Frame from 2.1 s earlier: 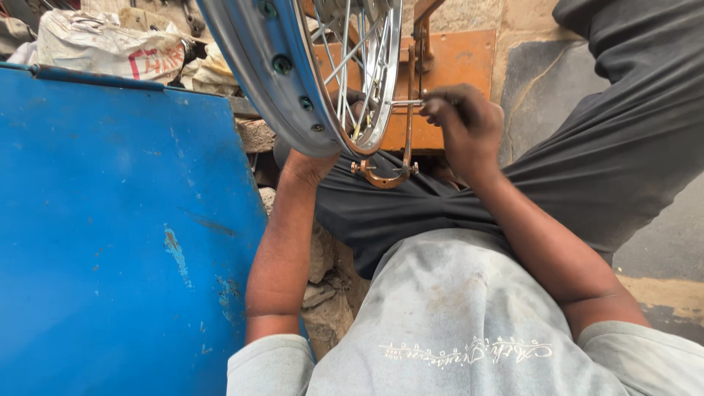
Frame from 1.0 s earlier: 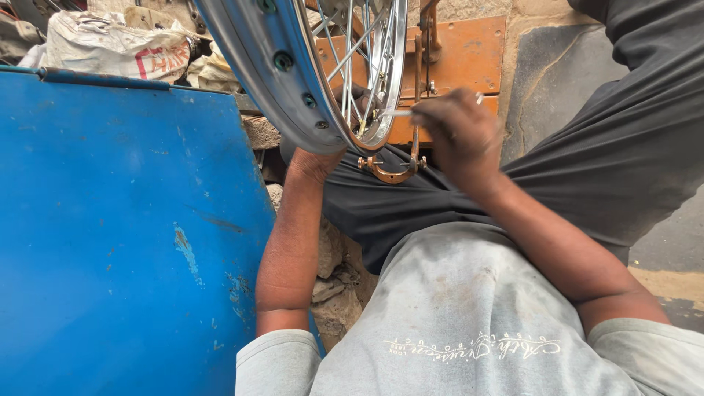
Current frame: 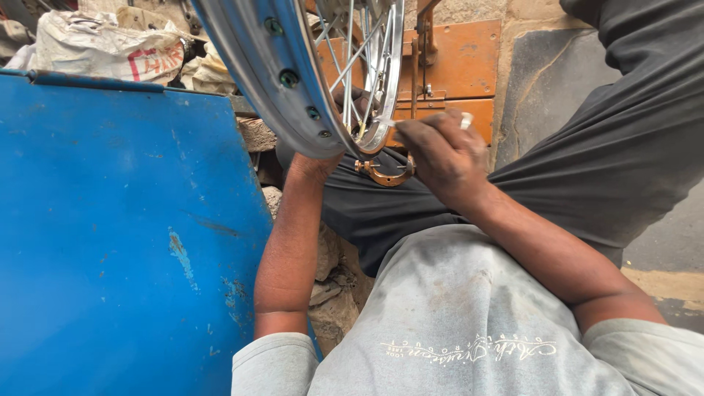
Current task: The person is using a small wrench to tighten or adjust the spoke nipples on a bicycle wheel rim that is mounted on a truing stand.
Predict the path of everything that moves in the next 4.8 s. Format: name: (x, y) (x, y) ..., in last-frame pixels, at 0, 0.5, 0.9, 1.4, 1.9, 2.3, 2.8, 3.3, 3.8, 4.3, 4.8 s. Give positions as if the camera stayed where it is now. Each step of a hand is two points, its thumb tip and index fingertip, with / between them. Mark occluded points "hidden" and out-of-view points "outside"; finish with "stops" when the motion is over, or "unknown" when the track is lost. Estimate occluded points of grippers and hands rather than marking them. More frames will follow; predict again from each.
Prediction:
small silver spoke wrench: (394, 123) (412, 94) (390, 124) (375, 135) (390, 113) (403, 105) (442, 76) (486, 44) (418, 86) (423, 81) (407, 106)
chrome spoked wheel: (316, 64) (317, 58) (316, 58) (313, 52) (314, 54) (316, 56) (315, 55) (318, 45) (324, 47) (328, 52) (321, 55)
left hand: (364, 111)/(364, 97) (361, 109)/(361, 94) (362, 113)/(361, 99) (361, 111)/(360, 102) (364, 98)/(370, 94) (372, 98)/(375, 86) (372, 86)/(366, 77) (358, 89)/(352, 72) (393, 86)/(382, 62) (391, 87)/(375, 62) (365, 108)/(355, 84)
right hand: (396, 134)/(400, 124) (419, 98)/(418, 93) (395, 138)/(397, 127) (394, 147)/(387, 137) (406, 112)/(405, 105) (415, 103)/(408, 96) (502, 50)/(491, 59) (498, 35)/(494, 36) (431, 88)/(433, 85) (435, 87)/(435, 84) (421, 110)/(420, 104)

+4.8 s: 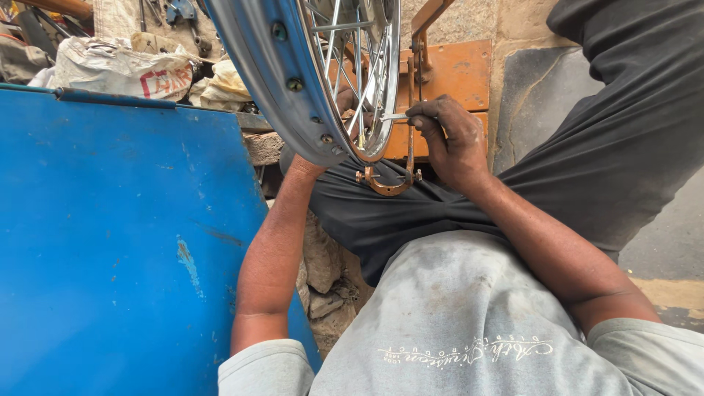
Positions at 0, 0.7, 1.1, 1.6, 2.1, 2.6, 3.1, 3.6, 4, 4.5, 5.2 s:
small silver spoke wrench: (400, 116) (390, 117) (393, 118) (378, 127) (385, 123) (393, 117) (378, 130) (395, 100) (376, 135) (399, 109) (396, 109)
chrome spoked wheel: (319, 69) (319, 69) (316, 71) (313, 70) (315, 70) (305, 71) (305, 72) (310, 70) (305, 70) stops
left hand: (362, 118)/(352, 96) (355, 133)/(354, 123) (355, 131)/(353, 118) (359, 116)/(359, 118) (360, 116)/(362, 114) (356, 112)/(358, 115) (358, 114)/(358, 118) (357, 112)/(362, 112) (359, 114)/(357, 117) stops
right hand: (414, 119)/(413, 113) (408, 116)/(400, 109) (408, 116)/(399, 112) (399, 154)/(383, 129) (407, 121)/(399, 121) (420, 115)/(410, 111) (405, 144)/(386, 137) (414, 93)/(406, 92) (397, 149)/(389, 139) (424, 104)/(418, 105) (419, 105)/(413, 103)

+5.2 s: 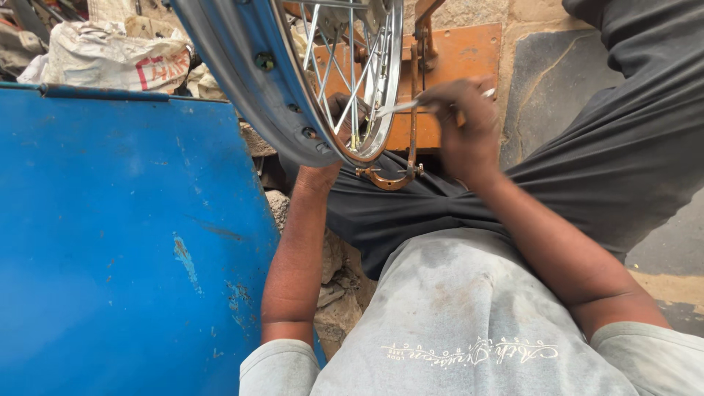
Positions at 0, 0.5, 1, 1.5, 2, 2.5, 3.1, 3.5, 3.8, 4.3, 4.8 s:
small silver spoke wrench: (404, 106) (391, 104) (393, 127) (401, 105) (386, 128) (417, 101) (383, 123) (416, 82) (390, 111) (405, 94) (409, 89)
chrome spoked wheel: (308, 68) (319, 65) (316, 64) (316, 63) (312, 67) (325, 62) (315, 46) (323, 53) (317, 54) (303, 68) (302, 68)
left hand: (362, 110)/(362, 110) (352, 130)/(352, 104) (368, 108)/(375, 97) (354, 111)/(361, 105) (353, 112)/(359, 105) (356, 112)/(361, 106) (367, 107)/(367, 104) (359, 103)/(353, 85) (356, 104)/(354, 95) (374, 96)/(366, 91) (374, 97)/(364, 95)
right hand: (428, 102)/(422, 100) (409, 98)/(402, 97) (406, 143)/(399, 131) (419, 94)/(412, 89) (410, 138)/(401, 131) (433, 94)/(429, 92) (409, 132)/(395, 124) (428, 88)/(429, 82) (399, 114)/(407, 107) (416, 93)/(422, 93) (414, 93)/(422, 89)

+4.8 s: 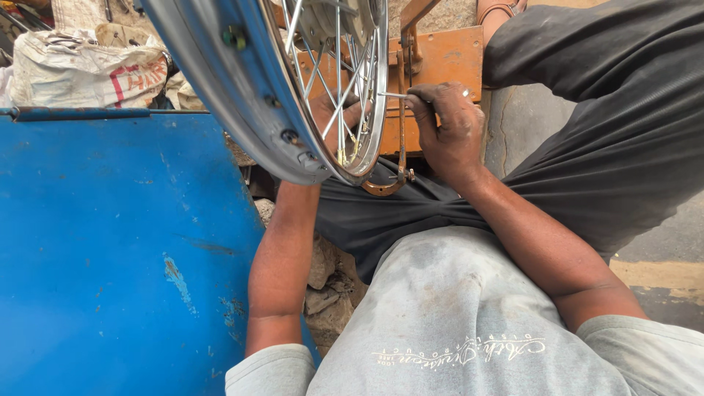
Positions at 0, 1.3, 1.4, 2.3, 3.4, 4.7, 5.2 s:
small silver spoke wrench: (401, 96) (462, 138) (499, 98) outside (423, 88) (393, 88) (397, 87)
chrome spoked wheel: (289, 77) (278, 44) (282, 39) outside (327, 32) (317, 49) (311, 50)
left hand: (364, 103)/(353, 101) (344, 121)/(338, 99) (344, 124)/(340, 103) (377, 114)/(386, 99) (365, 81)/(372, 70) (369, 78)/(376, 74) (372, 78)/(375, 68)
right hand: (407, 100)/(414, 96) (502, 131)/(492, 123) (545, 83)/(532, 80) outside (441, 86)/(441, 85) (414, 92)/(413, 88) (418, 91)/(416, 85)

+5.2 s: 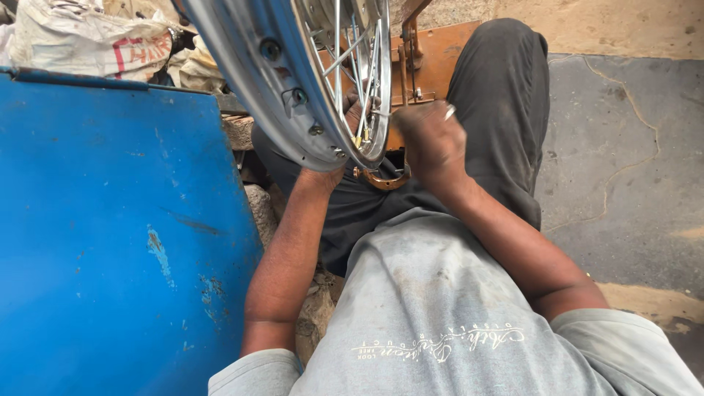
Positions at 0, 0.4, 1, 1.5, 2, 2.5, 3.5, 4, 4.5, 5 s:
small silver spoke wrench: (384, 114) (422, 93) (377, 124) (397, 111) (383, 126) (389, 116) (393, 124) (425, 108) (417, 126) (393, 130)
left hand: (362, 102)/(367, 93) (357, 102)/(358, 101) (358, 110)/(359, 110) (358, 116)/(358, 110) (355, 134)/(352, 124) (355, 148)/(349, 118) (349, 130)/(352, 106) (352, 123)/(360, 106) (367, 119)/(370, 105) (374, 123)/(370, 103)
right hand: (403, 120)/(401, 115) (437, 89)/(432, 90) (396, 131)/(391, 127) (421, 105)/(413, 106) (395, 137)/(395, 136) (405, 107)/(400, 107) (414, 127)/(412, 126) (444, 101)/(437, 101) (437, 124)/(437, 128) (409, 132)/(405, 132)

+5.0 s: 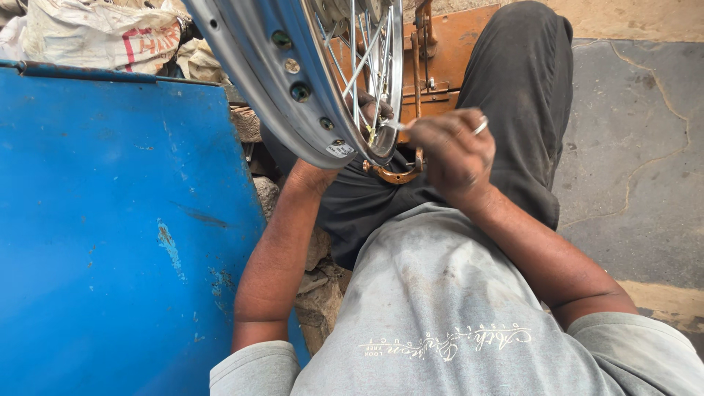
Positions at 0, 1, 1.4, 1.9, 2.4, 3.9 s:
small silver spoke wrench: (397, 125) (405, 113) (398, 125) (418, 107) (413, 97) (423, 82)
left hand: (378, 118)/(375, 97) (379, 118)/(377, 108) (372, 114)/(370, 102) (370, 115)/(369, 95) (369, 125)/(367, 98) (365, 89)/(374, 84)
right hand: (414, 128)/(410, 127) (422, 106)/(418, 102) (415, 130)/(418, 128) (437, 100)/(434, 100) (433, 91)/(428, 90) (432, 83)/(428, 82)

